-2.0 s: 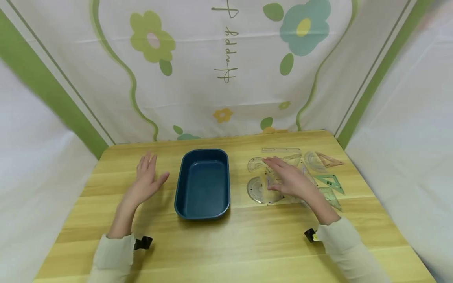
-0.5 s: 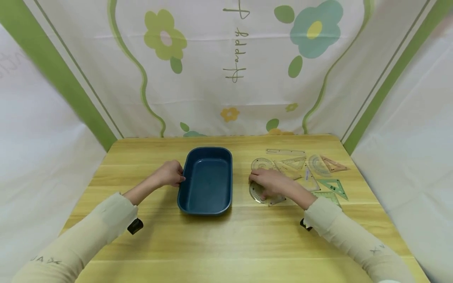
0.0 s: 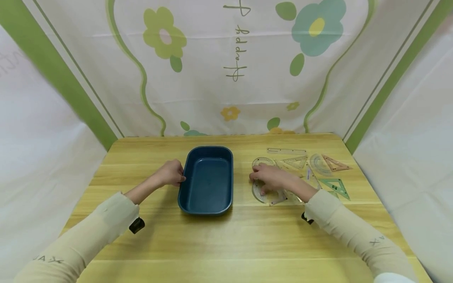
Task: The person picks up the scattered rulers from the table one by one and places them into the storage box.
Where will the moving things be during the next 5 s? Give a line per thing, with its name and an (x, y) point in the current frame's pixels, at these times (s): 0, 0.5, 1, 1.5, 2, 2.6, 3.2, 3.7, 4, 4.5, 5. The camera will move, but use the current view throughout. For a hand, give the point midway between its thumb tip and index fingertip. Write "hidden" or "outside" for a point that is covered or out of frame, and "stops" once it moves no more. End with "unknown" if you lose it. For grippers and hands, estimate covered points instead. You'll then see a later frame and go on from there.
clear solid protractor: (260, 192) (257, 197) (252, 194) (244, 189) (237, 193) (224, 190) (212, 190) (209, 192) (212, 193) (210, 193) (214, 197)
right hand: (256, 190) (260, 190) (259, 185) (254, 184) (246, 187) (230, 187) (218, 184) (210, 185) (208, 186) (206, 186) (208, 193)

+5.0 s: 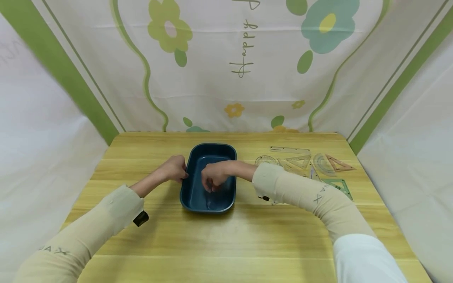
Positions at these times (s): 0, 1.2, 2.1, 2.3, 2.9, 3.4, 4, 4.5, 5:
right hand: (211, 191) (214, 189) (246, 180) (252, 183) (274, 188) (280, 192) stops

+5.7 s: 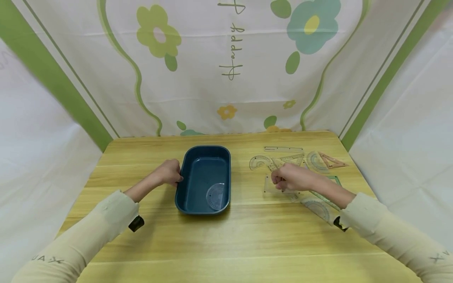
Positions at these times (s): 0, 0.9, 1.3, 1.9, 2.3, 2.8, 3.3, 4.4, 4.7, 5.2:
clear triangle ruler: (273, 186) (257, 184) (249, 181) (241, 181) (235, 180) (224, 180) (215, 181) (207, 184) (207, 187) (210, 189)
right hand: (277, 188) (262, 188) (254, 184) (244, 183) (238, 181) (227, 179) (219, 175) (208, 177) (208, 182) (207, 188)

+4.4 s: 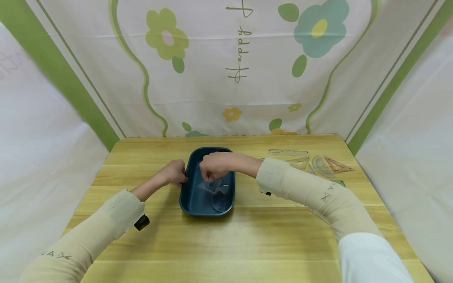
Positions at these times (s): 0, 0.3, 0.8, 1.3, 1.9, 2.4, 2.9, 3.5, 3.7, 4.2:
right hand: (213, 178) (212, 184) (212, 189) (210, 182) (231, 178) (252, 169) (260, 164) stops

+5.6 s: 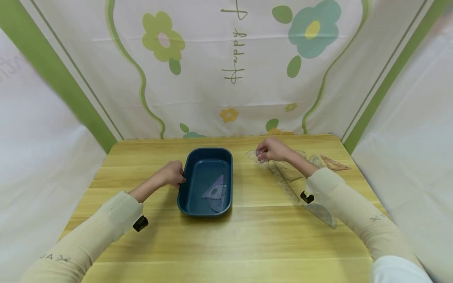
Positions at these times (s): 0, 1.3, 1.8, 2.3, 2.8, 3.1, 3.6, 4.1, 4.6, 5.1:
clear protractor with cutout: (258, 156) (233, 167) (222, 175) (211, 182) (202, 193) (198, 197) (200, 201) (203, 205) stops
right hand: (258, 157) (237, 171) (225, 176) (214, 183) (201, 191) (192, 193) (194, 198) (197, 191) (209, 188) (226, 177)

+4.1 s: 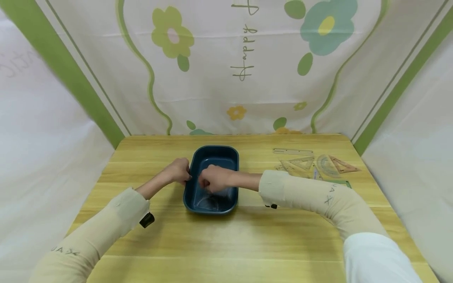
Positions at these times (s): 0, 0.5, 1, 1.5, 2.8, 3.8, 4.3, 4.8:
right hand: (203, 190) (215, 186) (232, 176) (255, 168) (294, 188) (294, 185) (296, 180) (291, 179)

